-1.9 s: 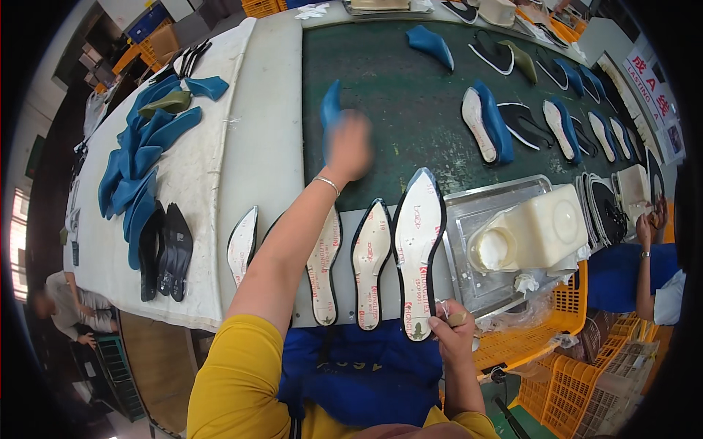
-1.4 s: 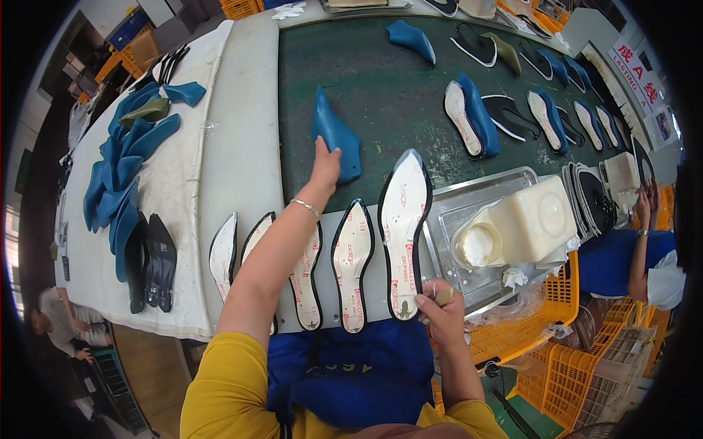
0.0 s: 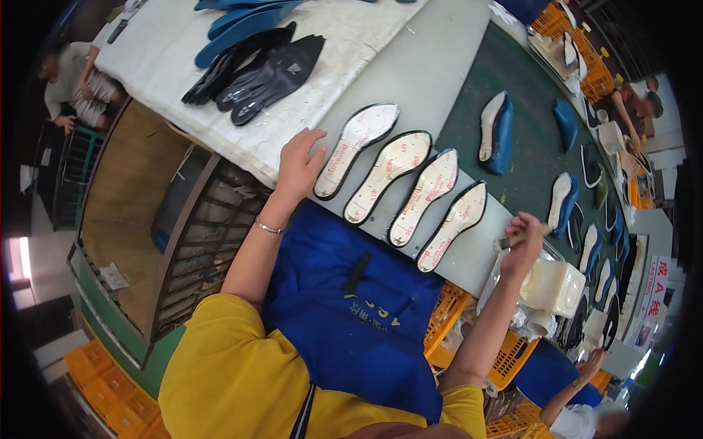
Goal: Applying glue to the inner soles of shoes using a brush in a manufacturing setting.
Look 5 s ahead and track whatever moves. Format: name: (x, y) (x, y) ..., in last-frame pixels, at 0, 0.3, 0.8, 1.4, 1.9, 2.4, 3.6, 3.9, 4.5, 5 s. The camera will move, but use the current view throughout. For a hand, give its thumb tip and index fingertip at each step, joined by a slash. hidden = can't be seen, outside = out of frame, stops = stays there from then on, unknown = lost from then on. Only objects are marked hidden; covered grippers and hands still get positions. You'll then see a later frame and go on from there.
wooden-handled glue brush: (521, 237) (509, 273) (513, 297) (481, 283) (383, 239) (292, 197) (359, 232) (406, 209) (411, 246) (412, 249)
white and black insole: (280, 79) (280, 79) (284, 56) (307, 110) (303, 116) (304, 116) (304, 126) stops
clear plastic strip: hidden hidden hidden hidden hidden hidden (314, 252) (355, 247) (372, 238) (361, 246)
left hand: (325, 150)/(325, 136) (278, 107)/(267, 90) (281, 89)/(272, 69) (290, 126)/(285, 117) (277, 176)/(269, 156) (273, 168)/(271, 164) (301, 210)/(324, 196) (355, 236)/(359, 236) (368, 223)/(373, 220) (358, 226)/(369, 214)
right hand: (534, 219)/(521, 214) (535, 272)/(516, 265) (531, 301)/(516, 294) (471, 271)/(462, 272) (375, 243)/(374, 229) (309, 198)/(310, 188) (348, 250)/(341, 249) (388, 229)/(384, 215) (382, 238)/(382, 235) (389, 238)/(382, 234)

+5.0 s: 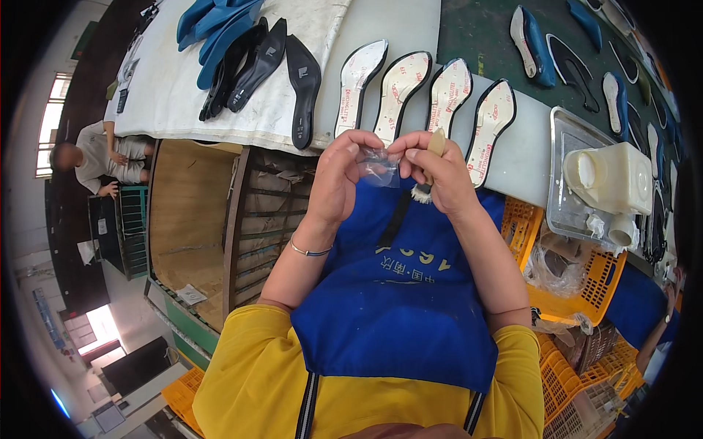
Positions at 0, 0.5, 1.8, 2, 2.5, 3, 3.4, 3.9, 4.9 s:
wooden-handled glue brush: (433, 154) (423, 149) (337, 123) (333, 115) (337, 112) (338, 108) (338, 102) (342, 119) (355, 105)
white and black insole: (303, 89) (303, 89) (303, 89) (303, 89) (303, 89) (303, 89) (303, 116) (296, 123) (296, 124)
clear plastic strip: (378, 167) (379, 169) (309, 141) (306, 125) (314, 125) (315, 126) (315, 127) (312, 121) hidden
left hand: (367, 147)/(375, 133) (322, 150)/(312, 125) (292, 109)/(295, 100) (288, 95)/(292, 91) (263, 100)/(267, 97) (291, 117)/(286, 113) (288, 115)/(286, 107) (303, 134)/(289, 117) (300, 138)/(294, 128)
right hand: (403, 149)/(396, 149) (391, 158)/(391, 130) (312, 129)/(321, 119) (309, 120)/(319, 112) (322, 110)/(328, 105) (323, 108)/(324, 104) (322, 109)/(322, 105) (325, 109)/(325, 105) (328, 91)/(327, 88)

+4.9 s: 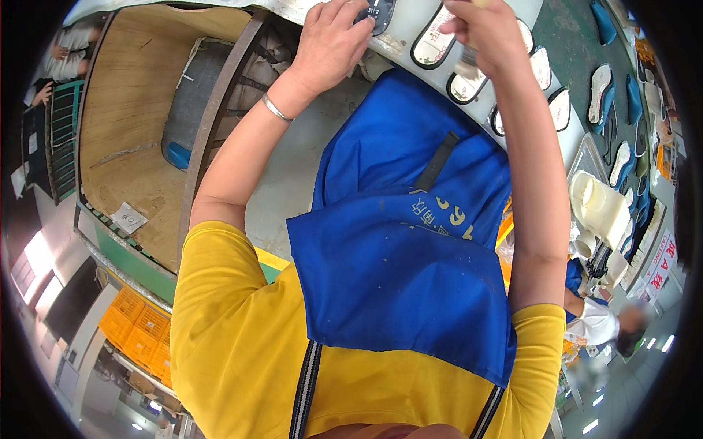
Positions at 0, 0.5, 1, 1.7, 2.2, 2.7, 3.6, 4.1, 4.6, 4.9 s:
wooden-handled glue brush: (472, 38) (584, 165) (600, 234) (587, 215) (616, 230) (628, 200) (633, 211) (630, 220) (636, 212) (606, 215)
white and black insole: (378, 13) outside outside (623, 142) (608, 191) (612, 204) (613, 209) (615, 207) (615, 207) (618, 196)
left hand: (371, 33)/(373, 17) (413, 26)/(401, 4) (338, 4)/outside (490, 69)/(493, 40) (521, 164)/(526, 147) (521, 176)/(526, 156) (513, 169)/(521, 152) (513, 168)/(520, 151) (515, 167)/(520, 150) (528, 170)/(529, 150)
right hand: (451, 4)/outside (615, 168)/(595, 140) (606, 233)/(601, 228) (589, 210)/(585, 206) (618, 234)/(620, 225) (629, 196)/(629, 191) (636, 208)/(633, 202) (632, 216)/(630, 212) (639, 210)/(637, 205) (605, 209)/(605, 204)

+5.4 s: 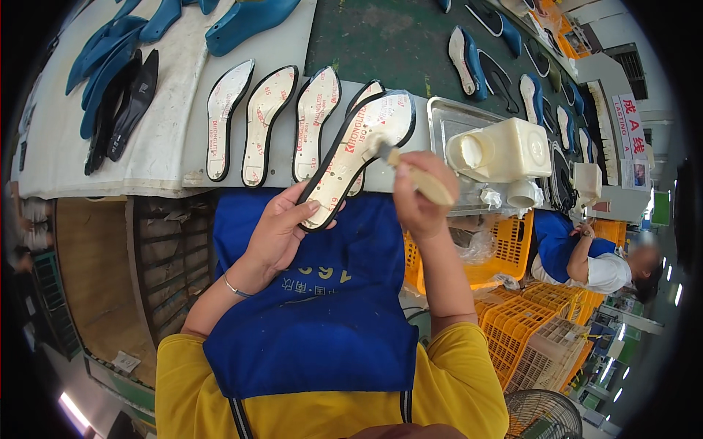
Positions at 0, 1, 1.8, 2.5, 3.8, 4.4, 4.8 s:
wooden-handled glue brush: (411, 171) (401, 165) (424, 157) (462, 135) (386, 171) (414, 155) (386, 160)
white and black insole: (357, 149) hidden (369, 152) (367, 147) (350, 146) (346, 80) (395, 77)
right hand: (400, 165)/(403, 161) (380, 162)/(384, 160) (408, 157)/(406, 155) (451, 131)/(450, 128) (381, 172)/(384, 162) (408, 146)/(403, 132) (357, 155)/(360, 146)

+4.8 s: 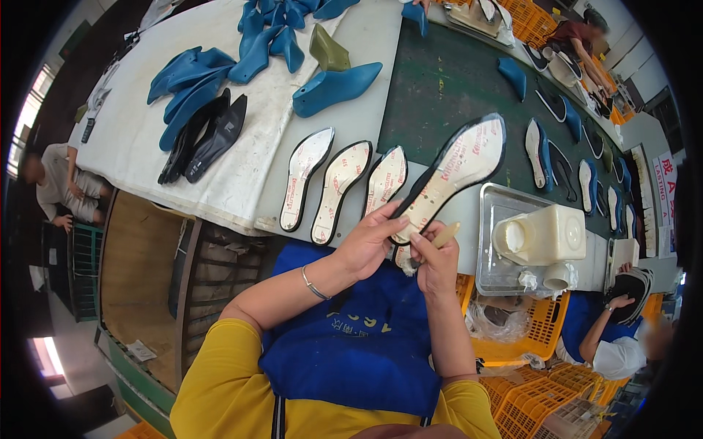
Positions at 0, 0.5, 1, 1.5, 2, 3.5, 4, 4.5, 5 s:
wooden-handled glue brush: (437, 241) (463, 249) (479, 261) (481, 270) (490, 259) (509, 240) (475, 248) (483, 244) (539, 242)
white and black insole: (453, 173) (472, 195) (494, 208) (496, 216) (500, 210) (453, 115) stops
blue shoe last: (335, 89) (335, 89) (381, 91) (450, 103) (448, 116) (469, 126) stops
white and black insole: (218, 137) (218, 137) (218, 137) (218, 137) (218, 137) (218, 137) (218, 137) (225, 131) (228, 157)
left hand: (405, 218)/(418, 203) (367, 131)/(347, 92) (376, 103)/(376, 77) (458, 135)/(455, 108) (454, 135)/(455, 116) (293, 194)/(287, 180) (254, 182)/(243, 168) (217, 159)/(215, 139) (210, 171)/(232, 153)
right hand: (414, 235)/(417, 227) (447, 239)/(449, 226) (467, 251)/(470, 239) (466, 259)/(469, 248) (473, 248)/(477, 238) (528, 219)/(514, 211) (482, 242)/(477, 240) (484, 244)/(483, 236) (537, 238)/(534, 238)

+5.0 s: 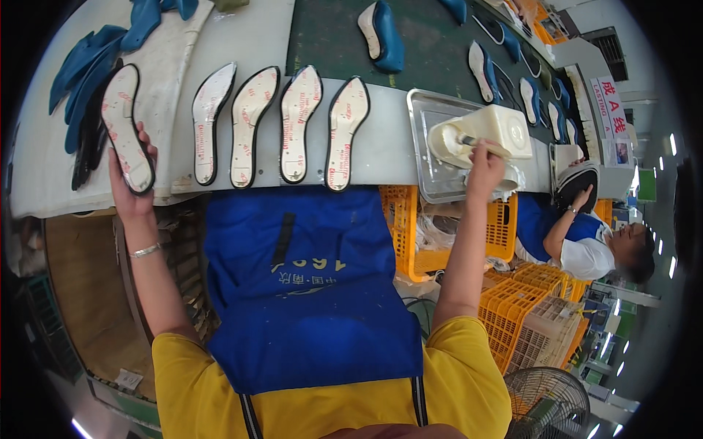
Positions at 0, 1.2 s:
wooden-handled glue brush: (484, 145) (484, 171)
white and black insole: (126, 126) (339, 154)
left hand: (112, 150)/(132, 122) (306, 168)/(331, 160)
right hand: (482, 141)/(478, 142) (488, 167)/(481, 166)

